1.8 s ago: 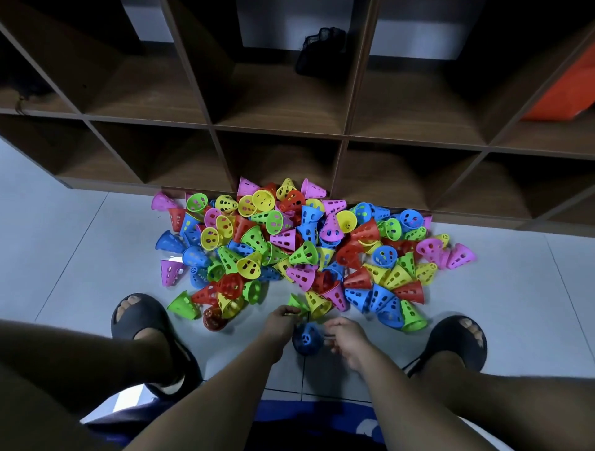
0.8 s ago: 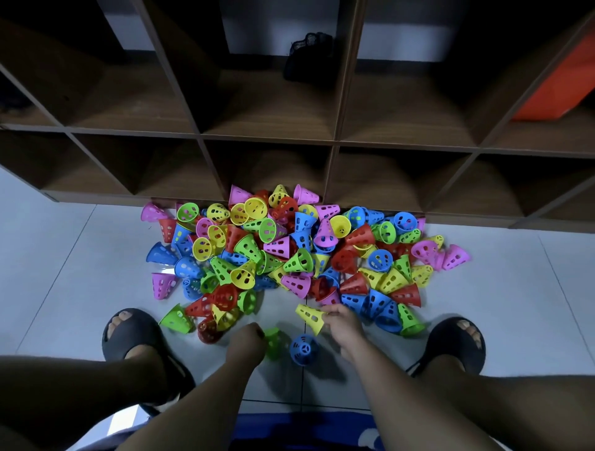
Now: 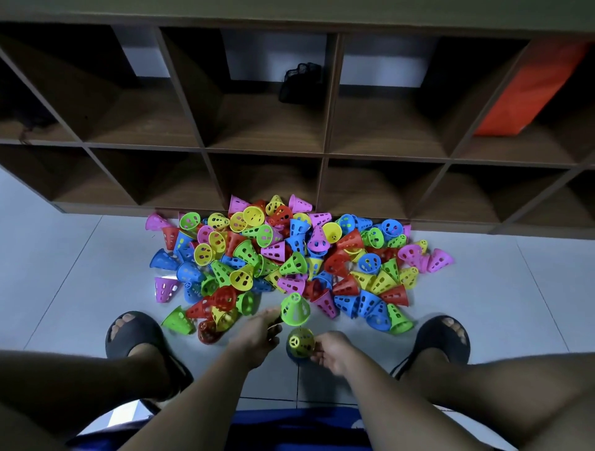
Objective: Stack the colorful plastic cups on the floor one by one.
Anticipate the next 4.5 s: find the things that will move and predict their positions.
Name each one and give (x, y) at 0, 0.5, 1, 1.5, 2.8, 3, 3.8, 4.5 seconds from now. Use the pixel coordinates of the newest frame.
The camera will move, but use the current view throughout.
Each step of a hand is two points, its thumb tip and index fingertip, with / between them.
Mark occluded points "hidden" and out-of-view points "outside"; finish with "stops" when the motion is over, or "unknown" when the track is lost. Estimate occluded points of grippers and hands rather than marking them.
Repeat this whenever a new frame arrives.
green perforated plastic cup: (295, 310) (295, 336) (288, 313) (288, 313) (288, 313) hidden hidden hidden
yellow perforated plastic cup: (242, 278) (242, 278) (242, 278) (241, 275) (289, 297) (284, 306) hidden hidden
red perforated plastic cup: (314, 290) (314, 290) (314, 290) (313, 291) (312, 273) (302, 275) (287, 308) (287, 308)
left hand: (278, 312)/(285, 314) (279, 329)/(284, 335) (270, 313)/(273, 314) (254, 284)/(257, 280) (272, 299)/(276, 299) (264, 308)/(270, 307) (235, 314)/(227, 311) (231, 319)/(225, 309)
right hand: (316, 343)/(310, 345) (314, 338)/(304, 338) (315, 311)/(309, 305) (328, 307)/(321, 304) (325, 273)/(323, 271) (313, 279)/(311, 275) (306, 318)/(303, 314) (321, 303)/(310, 301)

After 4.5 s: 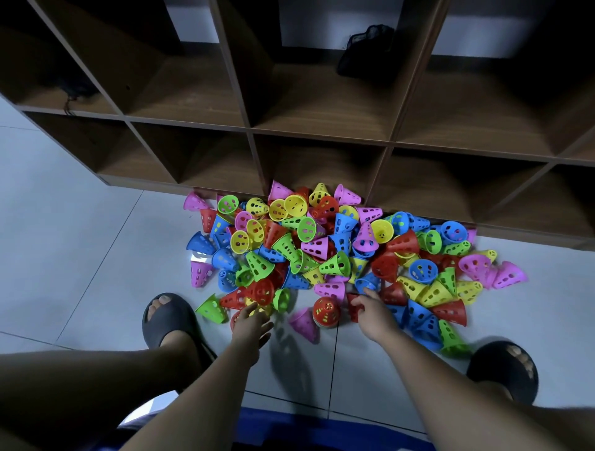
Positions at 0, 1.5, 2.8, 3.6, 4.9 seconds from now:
pink perforated plastic cup: (304, 324) (304, 324) (311, 334) (343, 301) hidden
yellow perforated plastic cup: (259, 311) (319, 285) (327, 314) (327, 314) hidden
red perforated plastic cup: (354, 307) (331, 318) hidden hidden hidden
pink perforated plastic cup: (330, 290) (330, 290) (330, 289) (349, 306) (327, 312)
left hand: (266, 317)/(260, 304) (302, 291)/(311, 287) (298, 332)/(304, 335) (319, 293)/(326, 289) (291, 305)/(284, 293)
right hand: (364, 312)/(352, 307) (343, 313)/(340, 312) (348, 297)/(339, 292) (350, 296)/(342, 292) (357, 313)/(354, 303)

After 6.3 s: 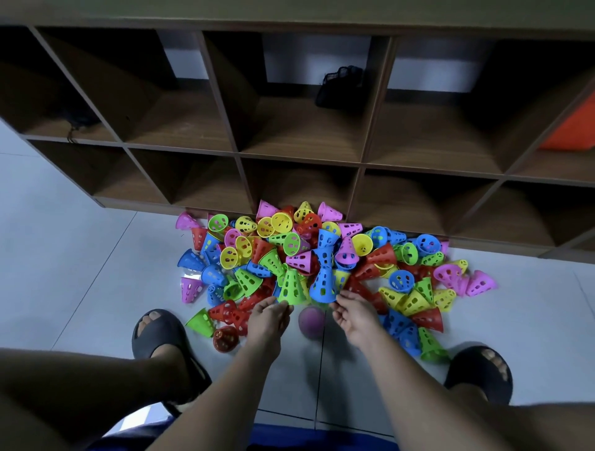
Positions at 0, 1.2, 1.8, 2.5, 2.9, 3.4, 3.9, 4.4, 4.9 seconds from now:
green perforated plastic cup: (292, 288) (311, 322) (311, 322) (311, 322) (311, 322) hidden hidden hidden hidden
green perforated plastic cup: hidden (341, 303) (340, 304) (332, 286) (313, 305) (328, 322) (302, 348) (272, 347) (240, 346)
green perforated plastic cup: (248, 282) (248, 282) (247, 276) (266, 278) (277, 281) (313, 301) (312, 313) (319, 303) (305, 309)
left hand: (286, 305)/(281, 302) (281, 317)/(285, 311) (258, 289)/(257, 282) (264, 292)/(267, 294) (274, 298)/(273, 301) (300, 315)/(301, 316) (295, 321)/(303, 320) (305, 314)/(315, 315) (288, 319)/(292, 317)
right hand: (335, 301)/(336, 294) (346, 313)/(342, 304) (347, 311)/(343, 303) (344, 303)/(344, 296) (329, 319)/(329, 313) (334, 336)/(330, 327) (326, 327)/(319, 336) (318, 332)/(308, 332) (322, 295)/(318, 307)

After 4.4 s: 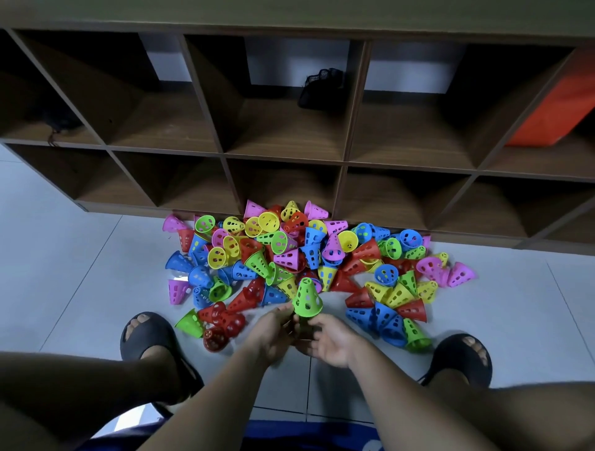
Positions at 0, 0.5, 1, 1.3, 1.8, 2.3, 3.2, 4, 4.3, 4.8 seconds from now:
green perforated plastic cup: (261, 342) (230, 343) (236, 345) (240, 347) (263, 352) (272, 351) (306, 313) hidden hidden hidden
green perforated plastic cup: (307, 298) (293, 305) (299, 314) (300, 315) (300, 315) (300, 315) hidden hidden hidden hidden
blue perforated plastic cup: (360, 317) (360, 317) (360, 317) (360, 317) (355, 314) (350, 316) (320, 284) (300, 315) stops
green perforated plastic cup: (191, 324) (191, 324) (191, 324) (191, 324) (191, 324) (191, 324) (191, 324) (194, 322) (195, 321) (216, 345)
red perforated plastic cup: (360, 299) (360, 299) (360, 299) (360, 299) (360, 299) (360, 299) hidden (355, 298) (357, 298) (346, 302)
left hand: (293, 309)/(303, 309) (277, 314)/(280, 312) (260, 333)/(259, 329) (243, 345)/(238, 338) (258, 356)/(254, 343) (270, 348)/(271, 343) (299, 308)/(308, 306) (208, 313)/(208, 308) (193, 325)/(199, 319) (208, 342)/(212, 344)
right hand: (307, 325)/(296, 326) (309, 289)/(306, 301) (300, 321)/(309, 310) (336, 319)/(337, 312) (358, 332)/(355, 320) (353, 329)/(349, 319) (331, 297)/(329, 289) (354, 304)/(346, 299) (360, 312)/(352, 302) (348, 313)/(343, 304)

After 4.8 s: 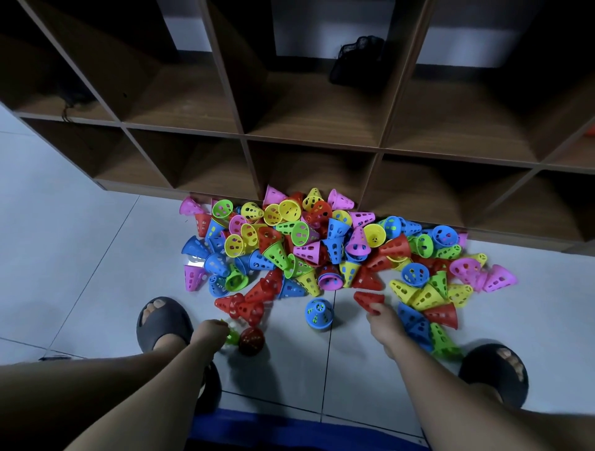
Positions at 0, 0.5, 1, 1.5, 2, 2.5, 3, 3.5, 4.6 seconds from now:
green perforated plastic cup: (231, 337) (264, 295) (310, 284) (316, 307) (319, 313) (319, 313) (319, 313) (319, 313) hidden
red perforated plastic cup: (369, 301) (345, 287) (321, 315) (321, 325) hidden hidden hidden hidden hidden
red perforated plastic cup: (251, 340) (251, 340) hidden hidden hidden (261, 337) (271, 331) (309, 307) hidden
pink perforated plastic cup: (330, 279) (330, 279) (330, 279) (330, 279) (330, 279) (328, 278) (332, 281) (345, 279) (319, 312)
left hand: (223, 334)/(227, 337) (249, 299)/(245, 296) (291, 290)/(298, 293) (298, 300)/(300, 307) (266, 328)/(268, 322) (259, 342)/(261, 334) (268, 342)/(270, 326) (289, 292)/(294, 282) (291, 336)/(291, 318)
right hand: (371, 314)/(366, 304) (358, 297)/(360, 291) (337, 317)/(336, 313) (346, 310)/(341, 306) (336, 293)/(333, 276) (336, 290)/(333, 274) (335, 296)/(333, 283) (358, 289)/(359, 288) (342, 302)/(337, 296)

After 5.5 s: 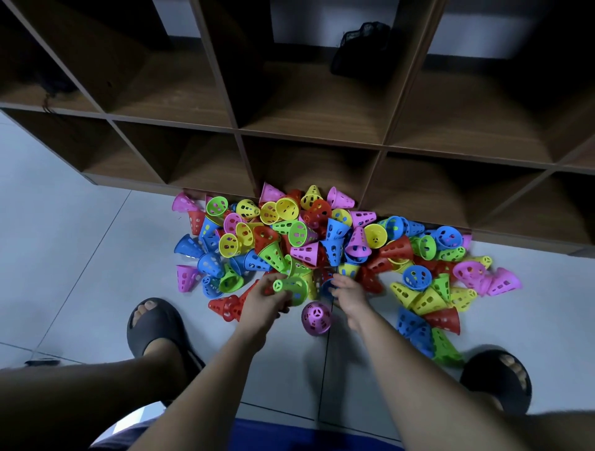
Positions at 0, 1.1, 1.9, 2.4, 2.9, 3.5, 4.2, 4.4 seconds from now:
green perforated plastic cup: (291, 289) (318, 330) hidden hidden hidden hidden hidden hidden
blue perforated plastic cup: (328, 288) (315, 311) (315, 320) (315, 320) (315, 320) hidden hidden hidden
red perforated plastic cup: hidden hidden (245, 316) (287, 294) (327, 311) hidden hidden hidden
red perforated plastic cup: hidden (334, 293) (328, 289) (335, 283) (358, 274) (318, 315) stops
left hand: (289, 295)/(288, 281) (284, 324)/(280, 311) (246, 316)/(250, 312) (278, 306)/(272, 301) (305, 303)/(315, 299) (287, 320)/(297, 315) (238, 306)/(226, 290) (237, 309)/(231, 298)
right hand: (334, 295)/(333, 278) (331, 314)/(331, 309) (335, 302)/(330, 286) (348, 286)/(349, 283) (356, 291)/(359, 287) (334, 305)/(332, 306) (370, 287)/(360, 270) (371, 291)/(361, 278)

